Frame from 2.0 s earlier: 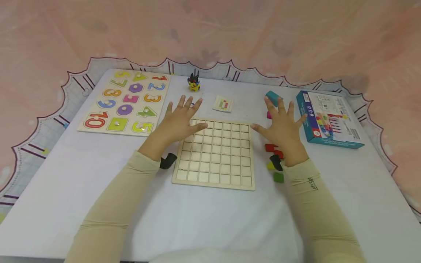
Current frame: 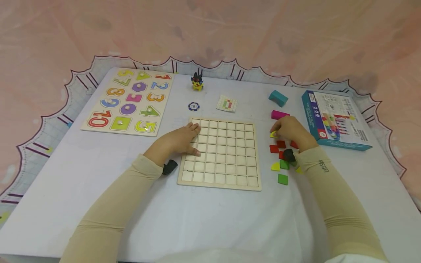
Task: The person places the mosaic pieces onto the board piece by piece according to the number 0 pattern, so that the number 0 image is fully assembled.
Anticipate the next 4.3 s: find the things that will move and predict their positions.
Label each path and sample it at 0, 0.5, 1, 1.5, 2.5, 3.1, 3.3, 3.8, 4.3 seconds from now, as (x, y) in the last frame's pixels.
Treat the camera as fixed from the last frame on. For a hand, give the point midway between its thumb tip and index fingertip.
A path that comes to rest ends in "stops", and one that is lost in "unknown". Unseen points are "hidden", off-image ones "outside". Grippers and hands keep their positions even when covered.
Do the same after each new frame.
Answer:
yellow triangle tile: (273, 134) (261, 130) (237, 128) (218, 130) (213, 133) stops
right hand: (267, 134) (258, 126) (233, 125) (214, 126) (208, 130) (235, 126) (250, 127) (280, 132) (282, 136)

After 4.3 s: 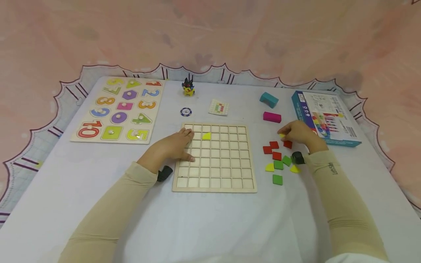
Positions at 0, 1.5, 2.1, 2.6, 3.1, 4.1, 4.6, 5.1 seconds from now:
yellow triangle tile: (282, 136) (246, 133) (227, 136) stops
right hand: (274, 137) (241, 130) (221, 133) (219, 135) (218, 135) (251, 136) (267, 142) (266, 145)

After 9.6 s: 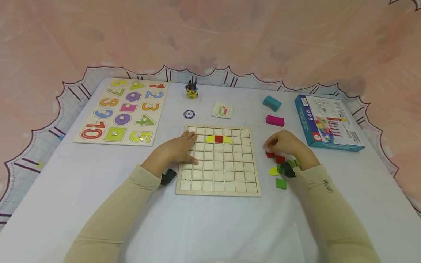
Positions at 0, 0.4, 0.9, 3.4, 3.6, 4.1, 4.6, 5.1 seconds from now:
red square tile: (270, 154) (270, 153) (269, 153) (229, 147) stops
right hand: (261, 148) (263, 152) (263, 153) (224, 145) (223, 145) (236, 143) (265, 149) (272, 158)

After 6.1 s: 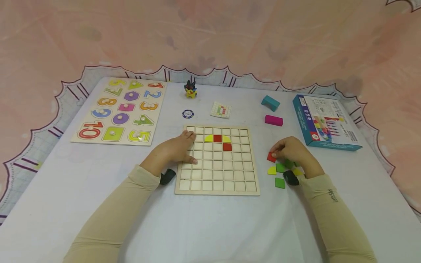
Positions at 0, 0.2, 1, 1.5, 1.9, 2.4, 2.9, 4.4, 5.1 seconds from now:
red square tile: (272, 157) (270, 157) (267, 156) (251, 148) (233, 152) (228, 154) stops
right hand: (267, 154) (266, 154) (263, 156) (247, 146) (228, 149) (223, 152) (223, 152) (285, 143) (283, 148)

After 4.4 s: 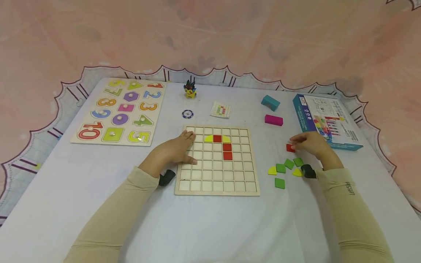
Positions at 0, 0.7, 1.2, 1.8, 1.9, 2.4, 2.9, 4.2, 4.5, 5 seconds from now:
red square tile: (290, 148) (290, 147) (289, 148) (281, 147) (279, 147) (260, 148) (240, 155) (229, 164) stops
right hand: (285, 143) (283, 148) (283, 148) (277, 145) (275, 144) (256, 145) (236, 151) (225, 162) (240, 158) (272, 164)

